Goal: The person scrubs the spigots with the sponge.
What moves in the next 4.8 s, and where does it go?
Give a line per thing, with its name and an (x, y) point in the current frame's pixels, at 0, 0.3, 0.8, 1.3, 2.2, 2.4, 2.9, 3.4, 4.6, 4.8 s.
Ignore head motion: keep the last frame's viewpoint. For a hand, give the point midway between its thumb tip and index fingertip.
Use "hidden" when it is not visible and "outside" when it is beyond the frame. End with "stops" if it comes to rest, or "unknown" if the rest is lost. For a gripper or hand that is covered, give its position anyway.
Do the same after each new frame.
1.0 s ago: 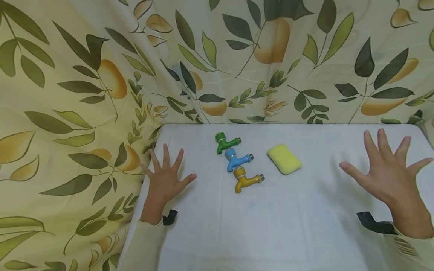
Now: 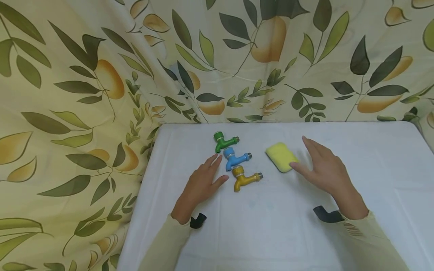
yellow spigot: (244, 179) (244, 179) (245, 179) (245, 181) (249, 176) (250, 174) (253, 178) (253, 181) (254, 174) (253, 175)
yellow sponge: (282, 157) (281, 156) (279, 156) (280, 156) (268, 166) (267, 167) (266, 169) (264, 170) (284, 166) (277, 172)
left hand: (233, 167) (248, 173) (249, 178) (248, 177) (254, 174) (256, 173) (261, 172) stops
right hand: (305, 150) (289, 152) (285, 155) (287, 155) (274, 165) (273, 167) (272, 167) (268, 173) (286, 169) (283, 170)

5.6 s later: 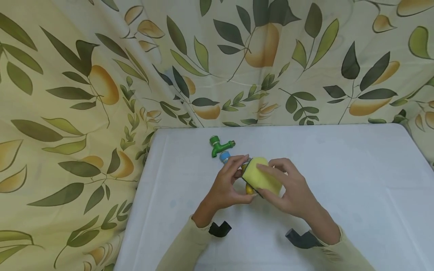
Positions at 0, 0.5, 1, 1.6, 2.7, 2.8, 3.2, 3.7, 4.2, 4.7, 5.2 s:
yellow spigot: (249, 187) (249, 186) (249, 184) (246, 187) (247, 189) (242, 187) (244, 187) (248, 187) (247, 184) (245, 181) (247, 176)
yellow sponge: (262, 176) (263, 176) (266, 171) (265, 176) (266, 180) (266, 188) (265, 183) (266, 177) (265, 178) (264, 179) (269, 179)
left hand: (260, 175) (260, 176) (262, 179) (262, 183) (263, 183) (263, 184) (261, 182) (259, 179) (258, 174) (256, 172) (254, 171)
right hand: (269, 173) (269, 175) (266, 178) (267, 183) (270, 184) (270, 186) (269, 186) (270, 179) (272, 176) stops

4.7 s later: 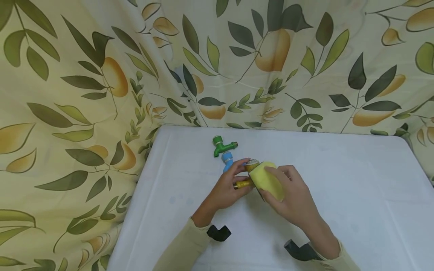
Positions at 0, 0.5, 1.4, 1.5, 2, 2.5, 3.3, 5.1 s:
yellow spigot: (248, 181) (250, 176) (253, 181) (257, 178) (253, 162) (248, 182) (250, 167) (245, 163)
yellow sponge: (267, 181) (272, 181) (271, 177) (275, 173) (263, 185) (265, 180) (275, 171) (269, 172)
left hand: (259, 173) (257, 172) (257, 172) (257, 172) (256, 169) (258, 174) (246, 163) (242, 161)

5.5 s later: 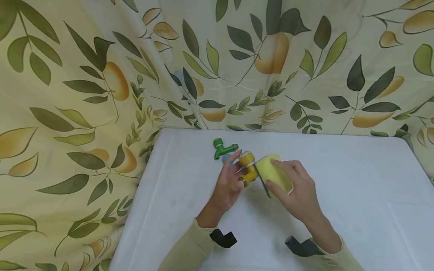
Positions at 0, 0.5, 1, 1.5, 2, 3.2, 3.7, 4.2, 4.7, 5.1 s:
yellow spigot: (250, 172) (256, 180) (255, 183) (253, 182) (251, 186) (248, 178) (243, 172) (239, 171) (240, 171) (250, 178)
left hand: (249, 165) (260, 177) (266, 187) (267, 187) (267, 187) (260, 174) (256, 172) (250, 167) (253, 168) (262, 181)

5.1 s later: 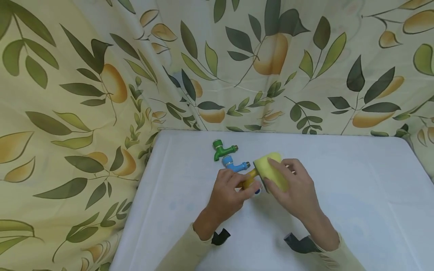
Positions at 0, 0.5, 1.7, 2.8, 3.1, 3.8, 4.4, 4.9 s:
yellow spigot: (250, 180) (253, 188) (245, 178) (245, 186) stops
yellow sponge: (271, 172) (266, 170) (278, 174) (287, 177) (286, 178) stops
left hand: (262, 183) (272, 200) (250, 169) (248, 178) (251, 180) (249, 181) (236, 166) (236, 167)
right hand: (274, 172) (270, 172) (281, 172) (292, 170) (291, 171) stops

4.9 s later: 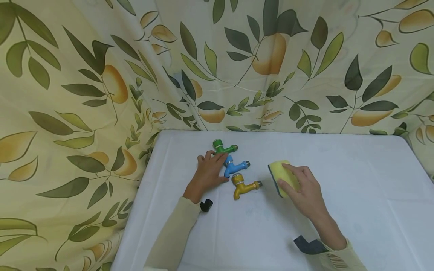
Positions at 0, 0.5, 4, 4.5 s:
blue spigot: (233, 166) (231, 166) (252, 179) (252, 183)
yellow sponge: (284, 178) (284, 180) (280, 181) (269, 179)
left hand: (236, 166) (234, 164) (257, 181) (262, 185)
right hand: (288, 172) (288, 174) (284, 177) (271, 181)

